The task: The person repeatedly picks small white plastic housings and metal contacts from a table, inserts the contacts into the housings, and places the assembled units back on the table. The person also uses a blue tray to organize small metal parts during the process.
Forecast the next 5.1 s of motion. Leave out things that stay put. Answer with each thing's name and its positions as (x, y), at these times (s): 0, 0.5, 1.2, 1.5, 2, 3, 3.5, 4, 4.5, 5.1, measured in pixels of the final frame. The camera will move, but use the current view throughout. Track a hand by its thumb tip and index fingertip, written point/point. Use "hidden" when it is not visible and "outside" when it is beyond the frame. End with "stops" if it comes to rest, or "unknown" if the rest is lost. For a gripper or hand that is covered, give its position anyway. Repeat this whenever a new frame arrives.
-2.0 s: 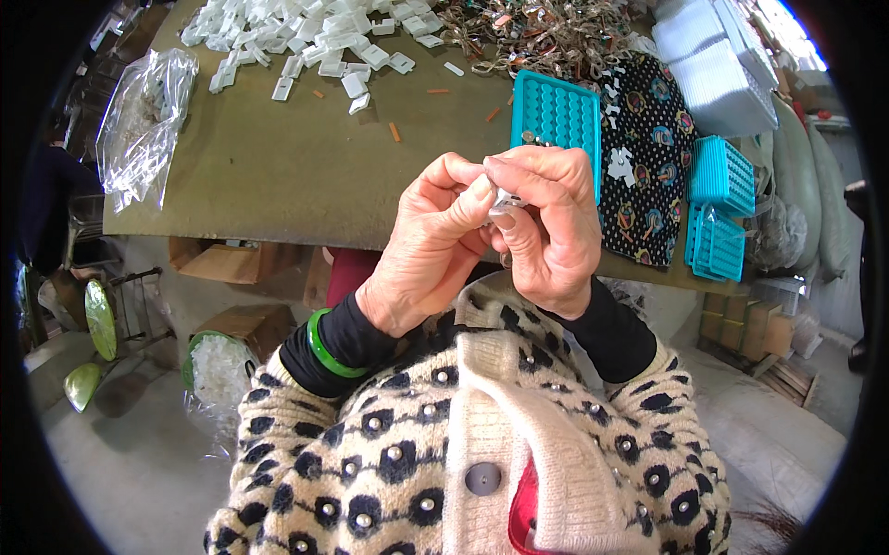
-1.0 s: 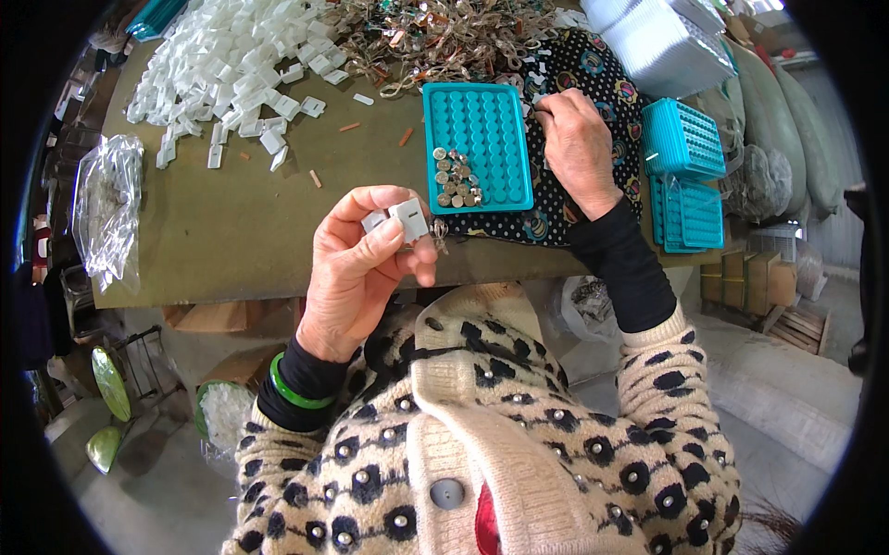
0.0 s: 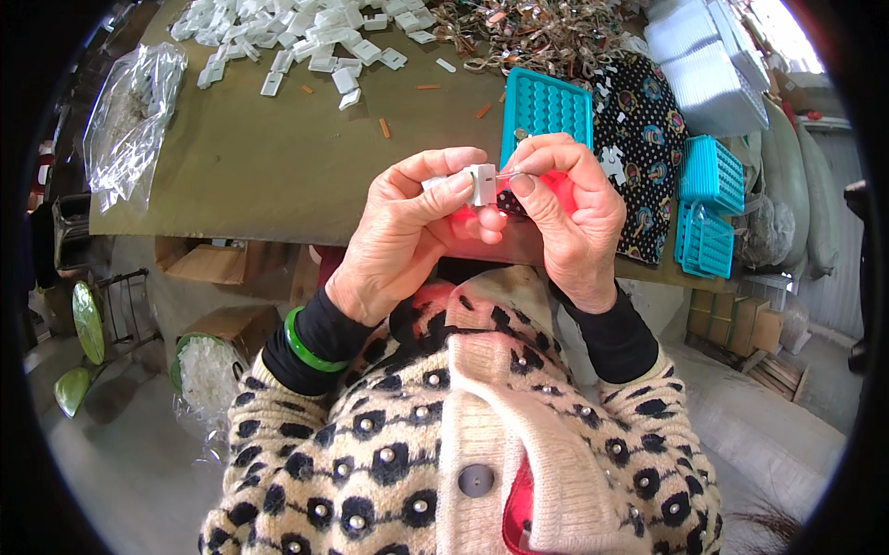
white hinged plastic housing with wire: (481, 185) (472, 186) (454, 177) (452, 173) (450, 178) (412, 173) (403, 165) (420, 195) (412, 215) (384, 213)
small contact board with coiled wire: hidden hidden hidden hidden hidden (475, 95) (455, 141) (451, 144) (456, 166) (420, 166)
small white plastic tab: (504, 175) (484, 179) (462, 171) hidden hidden hidden hidden hidden hidden hidden
left hand: (458, 177)/(476, 155) (453, 177)/(470, 158) (437, 164)/(458, 154) (439, 155)/(456, 148) (450, 162)/(463, 152) (421, 126)/(433, 111) (450, 148)/(445, 137) (432, 144)/(436, 148) (438, 167)/(438, 176) (410, 164)/(409, 177)
right hand: (512, 178)/(523, 171) (490, 181)/(502, 175) (477, 174)/(473, 165) (500, 81)/(496, 75) (489, 68)/(487, 64) (535, 76)/(523, 76) (474, 154)/(474, 139) (466, 159)/(464, 149) (478, 177)/(476, 169) (447, 178)/(434, 161)

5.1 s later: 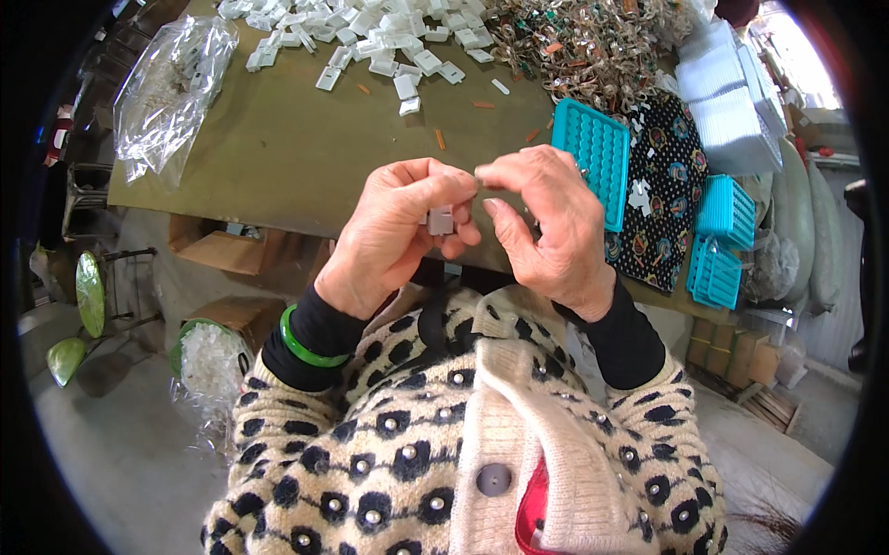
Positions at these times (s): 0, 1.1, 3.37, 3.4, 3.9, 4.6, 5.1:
white hinged plastic housing with wire: (440, 221) (430, 163) (426, 179) (427, 180) (445, 211) (420, 192) (443, 223)
white hinged plastic housing: (407, 96) (462, 118) (482, 149) (482, 150) (496, 172) (472, 158) (503, 184)
small contact board with coiled wire: (479, 180) (507, 150) (507, 180) (507, 181) (512, 180) (487, 194) (503, 206)
left hand: (471, 178)/(467, 189) (441, 129)/(458, 109) (485, 174)/(469, 163) (484, 173)/(468, 161) (492, 183)/(476, 175) (472, 172)/(468, 143) (498, 213)/(496, 195)
right hand: (501, 195)/(495, 178) (526, 157)/(523, 157) (514, 193)/(520, 186) (513, 194)/(521, 187) (520, 189)/(528, 188) (496, 199)/(496, 202) (508, 206)/(503, 198)

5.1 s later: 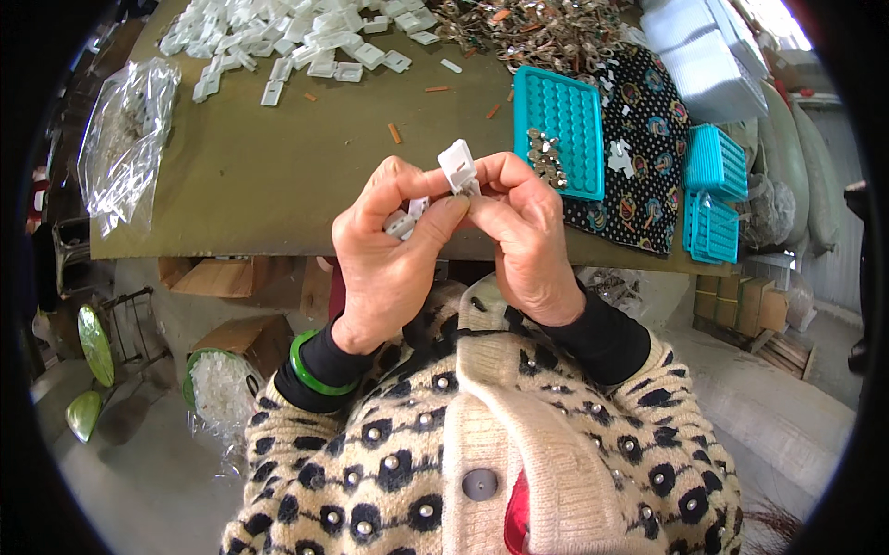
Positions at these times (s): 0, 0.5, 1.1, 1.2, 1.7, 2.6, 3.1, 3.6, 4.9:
white hinged plastic housing with wire: (401, 223) (407, 211) (428, 193) (428, 190) (421, 180) (414, 183) (424, 177) (428, 185) (442, 183)
white hinged plastic housing: (460, 171) (461, 182) (472, 177) (472, 176) (478, 147) (471, 148) (482, 143) (485, 150) (494, 153)
small contact board with coiled wire: (464, 194) (458, 195) (464, 188) (463, 185) (472, 163) (466, 165) (474, 160) (481, 166) (488, 167)
silver button cells: hidden hidden hidden hidden hidden (539, 135) (514, 149) (493, 163) (499, 168)
left hand: (458, 202)/(453, 184) (458, 199)/(456, 174) (471, 200)/(462, 179) (471, 196)/(464, 175) (472, 174)/(473, 146) (468, 177)/(465, 145) (479, 173)/(477, 141) (488, 178)/(483, 149) (496, 173)/(493, 152)
right hand: (469, 192)/(464, 185) (565, 145)/(563, 132) (552, 143)/(561, 143) (558, 139)/(570, 143) (555, 146)/(537, 131) (550, 137)/(552, 132) (525, 159)/(523, 140) (506, 168)/(508, 160) (514, 167)/(519, 156)

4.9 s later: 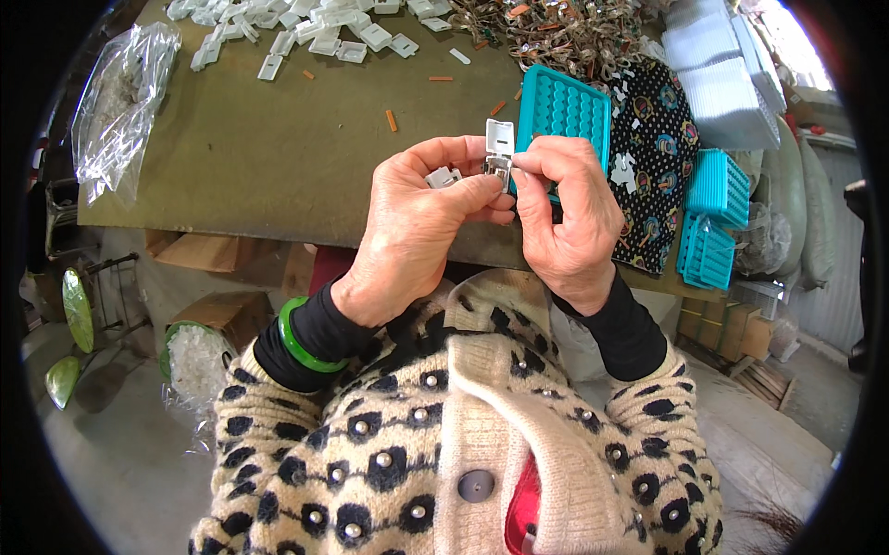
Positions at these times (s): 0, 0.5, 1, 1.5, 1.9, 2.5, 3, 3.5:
white hinged plastic housing with wire: (440, 178) (434, 180) (418, 170) (427, 170) (430, 177) (414, 185) (407, 177) (420, 187)
small contact board with coiled wire: (490, 166) (488, 166) (483, 161) (493, 152) (497, 160) (488, 171) (472, 160) (482, 164)
silver button cells: (503, 169) (499, 165) (494, 161) (505, 157) (499, 160) (489, 165) (481, 170) (493, 175)
silver button cell: hidden hidden hidden (528, 150) (513, 162) (497, 159) (482, 157) (493, 163)
left hand: (499, 174)/(498, 151) (494, 179)/(493, 151) (472, 155)/(480, 138) (481, 157)/(490, 136) (482, 166)/(493, 146) (477, 178)/(480, 156) (455, 158)/(466, 144) (468, 175)/(471, 155)
right hand: (518, 170)/(525, 159) (518, 175)/(516, 165) (541, 147)/(541, 131) (536, 151)/(542, 140) (518, 163)/(529, 150) (501, 163)/(492, 126) (504, 130)/(500, 104) (505, 148)/(506, 135)

